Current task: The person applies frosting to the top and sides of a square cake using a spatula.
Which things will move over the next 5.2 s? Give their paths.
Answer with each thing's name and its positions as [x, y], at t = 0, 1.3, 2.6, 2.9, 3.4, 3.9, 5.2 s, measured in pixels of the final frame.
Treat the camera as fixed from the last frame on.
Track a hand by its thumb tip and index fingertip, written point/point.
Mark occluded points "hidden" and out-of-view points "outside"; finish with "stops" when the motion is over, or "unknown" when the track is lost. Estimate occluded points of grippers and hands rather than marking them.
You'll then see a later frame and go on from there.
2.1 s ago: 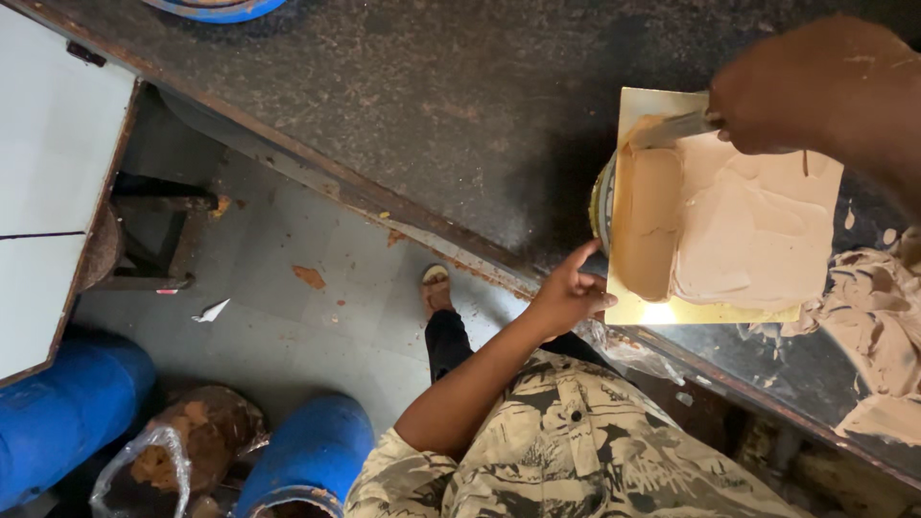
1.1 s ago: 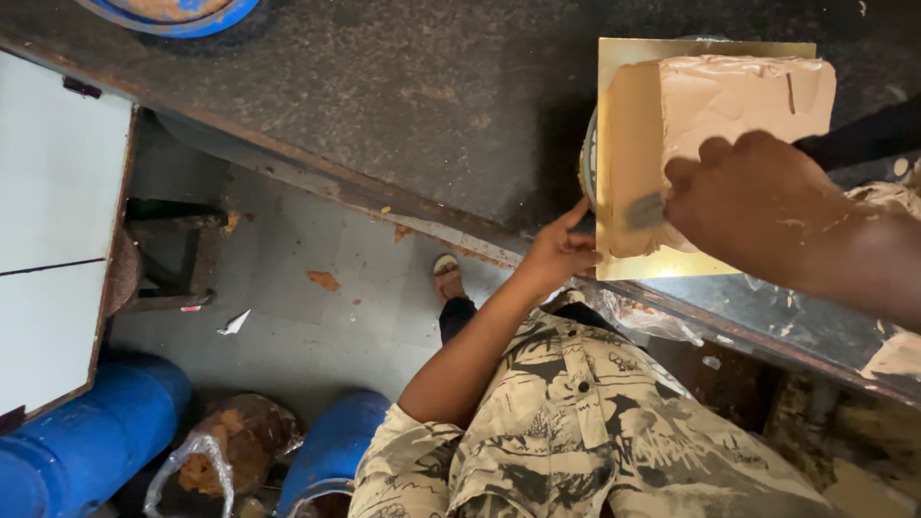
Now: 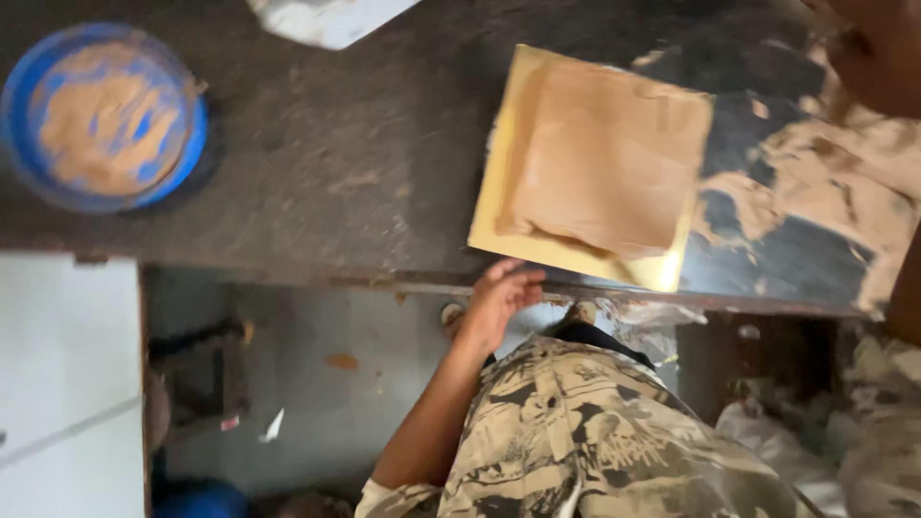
square frosted cake on gold board: [597, 165] [536, 165] [538, 157] [534, 164] [535, 164] [519, 168] [599, 181]
metal spatula with black handle: hidden [629, 239] [658, 293] [713, 275] [791, 288] [732, 279] [507, 175]
left hand: [516, 273]/[521, 253] [520, 285]/[520, 283] [495, 268]/[494, 263] [495, 270]/[490, 269] [488, 274]/[486, 273] [483, 271]/[481, 271] [554, 275]/[534, 241]
right hand: [798, 116]/[770, 65] [648, 273]/[647, 261] [697, 319]/[676, 303] [722, 318]/[725, 297] [797, 326]/[801, 309] [751, 299]/[734, 300] [589, 173]/[574, 158]

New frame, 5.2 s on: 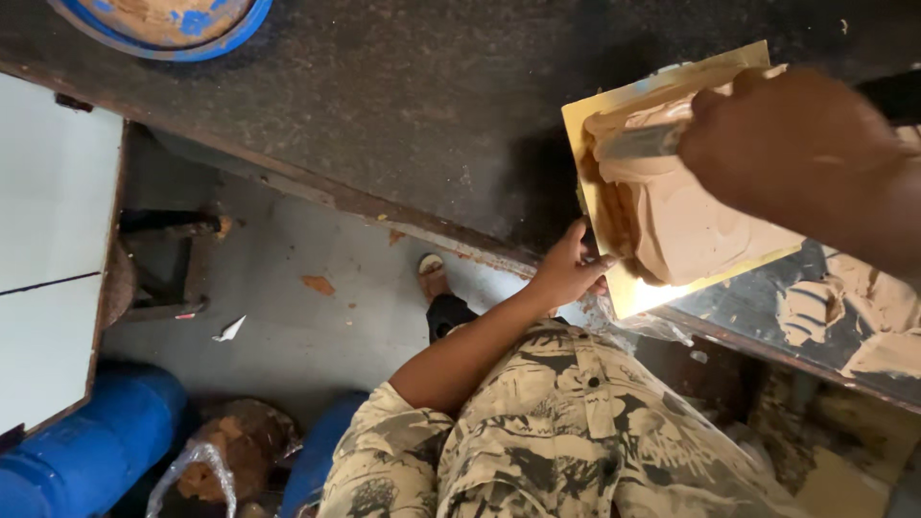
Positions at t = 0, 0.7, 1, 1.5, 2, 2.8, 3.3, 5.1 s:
square frosted cake on gold board: [691, 180] [698, 175] [699, 174] [702, 179] [714, 185] [705, 173] stops
metal spatula with black handle: [648, 142] [653, 212] [660, 205] [664, 152] [667, 85] [647, 237] [666, 157] [659, 240]
left hand: [613, 261]/[596, 222] [605, 278]/[598, 218] [603, 271]/[598, 218] [599, 266]/[594, 219] [605, 269]/[598, 220] [598, 279]/[596, 227] [596, 272]/[604, 235] [589, 268]/[593, 226]
right hand: [750, 164]/[732, 144] [757, 229]/[746, 212] [747, 247]/[740, 228] [764, 175]/[739, 155] [759, 84]/[750, 82] [754, 252]/[740, 225] [760, 188]/[747, 164] [746, 256]/[736, 245]

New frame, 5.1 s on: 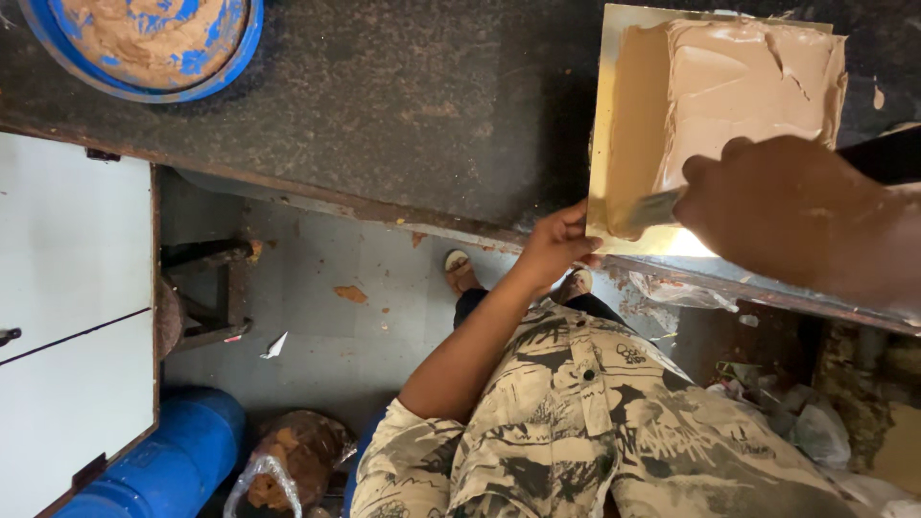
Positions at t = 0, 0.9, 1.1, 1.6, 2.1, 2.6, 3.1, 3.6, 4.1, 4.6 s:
square frosted cake on gold board: [717, 132] [667, 128] [656, 125] [608, 118] [628, 119] [645, 110] [638, 109] [646, 116] stops
metal spatula with black handle: [655, 210] [899, 296] [887, 293] [796, 293] [788, 268] [755, 235] [789, 252] [764, 288] [804, 293] [808, 282]
left hand: [596, 242]/[598, 196] [615, 265]/[620, 264] [601, 258]/[606, 250] [574, 246]/[575, 243] [591, 245]/[588, 242] [604, 244]/[602, 243] [588, 237]/[582, 235] [592, 245]/[570, 231] [581, 244]/[569, 232] [586, 251]/[565, 232]
right hand: [752, 220]/[741, 208] [892, 311]/[888, 304] [839, 303]/[865, 306] [815, 324]/[808, 294] [791, 320]/[797, 302] [745, 283]/[768, 255] [792, 293]/[791, 283] [781, 323]/[772, 320] [806, 322]/[786, 317] [797, 308]/[793, 304]

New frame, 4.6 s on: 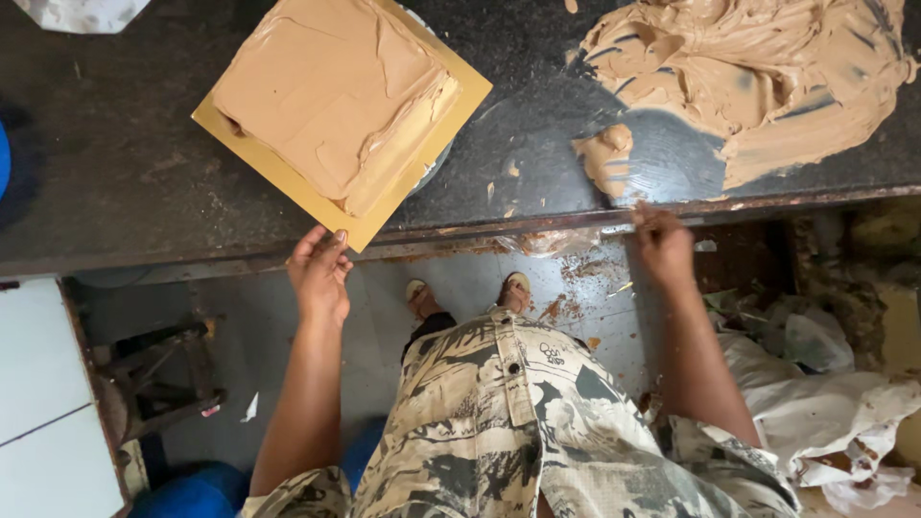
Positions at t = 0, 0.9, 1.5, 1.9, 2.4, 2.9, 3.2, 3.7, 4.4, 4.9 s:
square frosted cake on gold board: [337, 104] [379, 97] [385, 116] [389, 123] [399, 117] [360, 109] [341, 119] [341, 108] [350, 96] [360, 105]
metal spatula with black handle: [633, 194] [439, 169] [279, 111] [232, 147] outside [637, 211] [695, 175] [595, 188] [688, 198] [626, 198]
left hand: [340, 236]/[328, 225] [355, 214]/[344, 202] [374, 224]/[359, 210] [368, 223]/[353, 192] [375, 237]/[346, 188] [345, 226]/[317, 185] [328, 234]/[306, 202] [338, 223]/[308, 203] [346, 217]/[315, 198] [347, 217]/[316, 196]
right hand: [630, 224]/[632, 222] [493, 213]/[484, 203] [315, 121]/[315, 96] [250, 102]/[243, 90] [308, 17]/outside [630, 250]/[637, 233] [690, 222]/[686, 207] [626, 213]/[617, 189] [673, 246]/[678, 230] [641, 223]/[632, 221]

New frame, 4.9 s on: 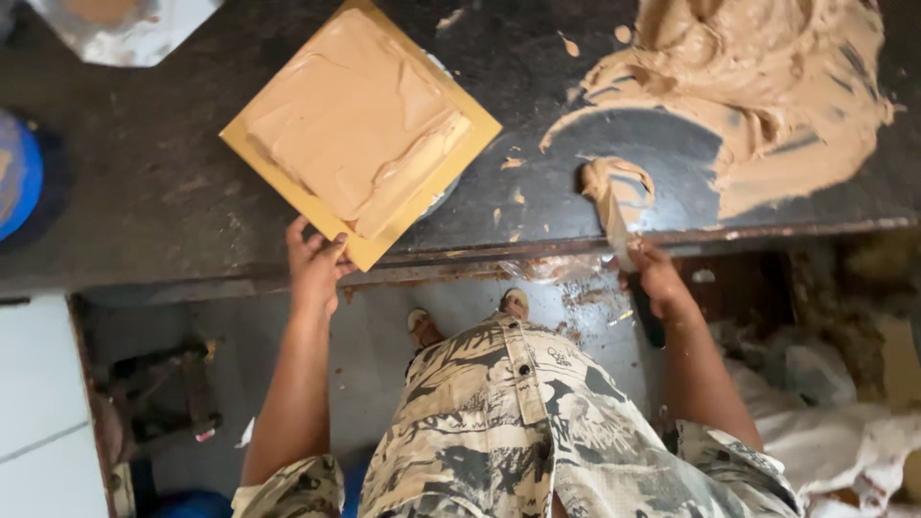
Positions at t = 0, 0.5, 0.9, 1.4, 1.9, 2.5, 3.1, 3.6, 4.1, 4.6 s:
square frosted cake on gold board: [358, 129] [364, 125] [371, 126] [389, 125] [388, 122] [387, 123] [396, 128] [397, 128] [393, 121] [399, 119]
metal spatula with black handle: [614, 223] [409, 197] [398, 110] [260, 204] [277, 214] [233, 124] [215, 65] [266, 92] [296, 190] [277, 203]
left hand: [342, 237]/[312, 216] [352, 232]/[325, 208] [373, 243]/[348, 212] [382, 252]/[362, 207] [369, 246]/[352, 202] [366, 244]/[352, 201] [369, 248]/[358, 203] [368, 245]/[357, 202] [365, 238]/[355, 197] [362, 237]/[354, 195]
right hand: [630, 247]/[621, 245] [463, 237]/[452, 217] [436, 157]/[445, 143] [286, 180]/[288, 173] [310, 199]/[311, 189] [271, 105]/[262, 89] [238, 46]/[253, 48] [287, 58]/[301, 56] [318, 162]/[328, 153] [307, 173]/[310, 168]

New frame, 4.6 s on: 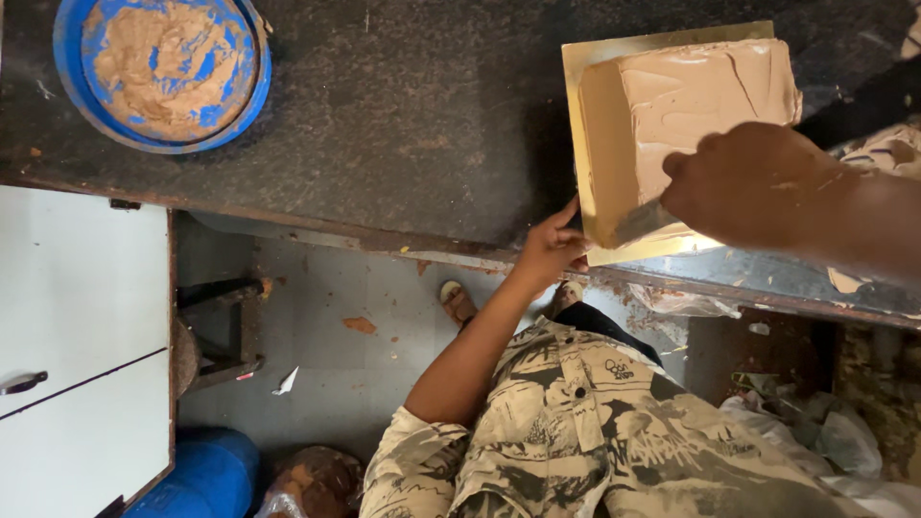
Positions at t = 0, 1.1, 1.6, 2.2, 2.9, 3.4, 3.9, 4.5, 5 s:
square frosted cake on gold board: [685, 140] [686, 137] [676, 145] [658, 164] [661, 158] [625, 140] [603, 132] [600, 134] [609, 127]
metal spatula with black handle: [643, 222] [596, 195] [604, 198] [574, 129] [626, 25] [862, 299] [728, 238] [679, 304] [688, 243]
left hand: [587, 246]/[577, 198] [551, 232]/[567, 234] [536, 215]/[550, 217] [556, 217]/[553, 202] [591, 264]/[567, 210] [567, 261]/[556, 220] [566, 265]/[553, 229] [568, 258]/[549, 220] [579, 255]/[563, 224]
right hand: [739, 210]/[724, 202] [701, 192]/[684, 180] [697, 193]/[685, 183] [664, 108]/[661, 102] [725, 55]/[726, 33] [826, 312]/[857, 302] [746, 281]/[749, 246] [707, 334]/[696, 300] [711, 292]/[713, 270]

